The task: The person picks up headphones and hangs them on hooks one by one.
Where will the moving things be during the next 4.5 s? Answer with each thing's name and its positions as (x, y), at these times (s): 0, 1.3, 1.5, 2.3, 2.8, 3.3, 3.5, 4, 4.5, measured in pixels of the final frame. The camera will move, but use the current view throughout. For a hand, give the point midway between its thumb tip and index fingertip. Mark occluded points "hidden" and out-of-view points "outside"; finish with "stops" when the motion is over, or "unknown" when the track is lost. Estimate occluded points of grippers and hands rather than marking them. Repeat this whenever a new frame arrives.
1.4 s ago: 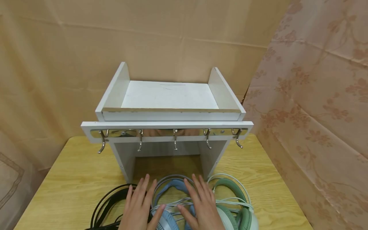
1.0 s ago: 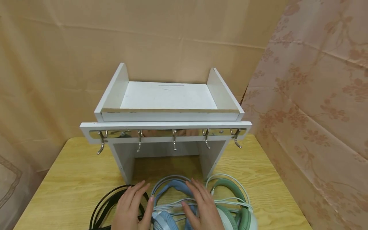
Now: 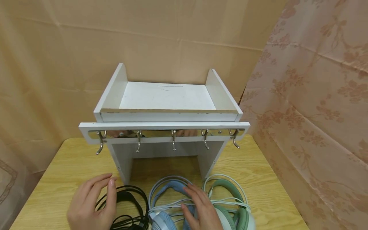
right hand: (182, 197) (181, 199) (181, 199) (179, 200) (178, 201) (175, 203) (171, 206) (155, 213) (139, 228)

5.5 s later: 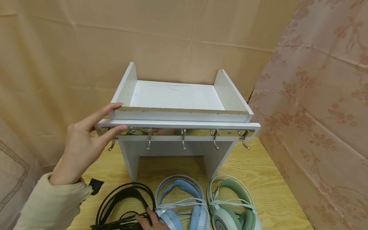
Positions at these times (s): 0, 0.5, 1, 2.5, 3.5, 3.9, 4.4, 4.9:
black headphones: (126, 213) (126, 213) (126, 213) (124, 214) (121, 212) (118, 210) (118, 208) (118, 207)
right hand: outside outside (127, 227) outside stops

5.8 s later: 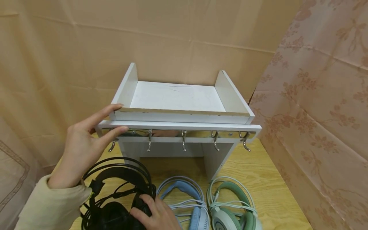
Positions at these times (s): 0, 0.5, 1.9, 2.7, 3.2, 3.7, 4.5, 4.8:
black headphones: (119, 202) (120, 197) (117, 195) (118, 192) (120, 189) (120, 186) (121, 181) (120, 179)
right hand: (131, 225) (131, 222) (129, 217) (130, 212) (132, 207) (134, 208) (132, 203) (132, 200)

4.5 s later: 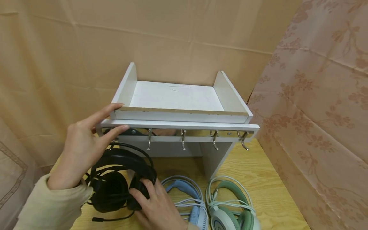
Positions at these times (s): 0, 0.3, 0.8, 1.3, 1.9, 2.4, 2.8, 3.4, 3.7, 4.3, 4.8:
right hand: (132, 201) (132, 199) (132, 196) (132, 195) (136, 195) (142, 196) (146, 195) (153, 194) (160, 191) (172, 194) (185, 198)

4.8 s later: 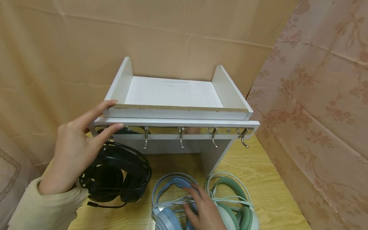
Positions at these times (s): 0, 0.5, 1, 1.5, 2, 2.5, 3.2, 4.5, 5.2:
light blue headphones: (178, 204) (178, 204) (178, 204) (178, 204) (178, 204) (178, 203) (176, 204) (177, 200) (178, 196)
right hand: (184, 196) (189, 200) (189, 206) (190, 214) (192, 213) (191, 212) (189, 214) (191, 214) (192, 214)

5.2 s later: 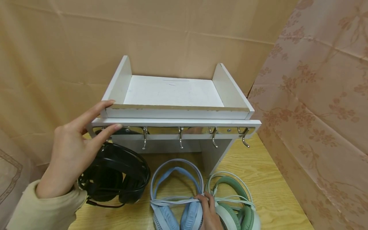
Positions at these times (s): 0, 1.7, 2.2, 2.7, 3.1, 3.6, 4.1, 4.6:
light blue headphones: (177, 199) hidden (184, 194) (186, 192) (188, 192) (189, 192) stops

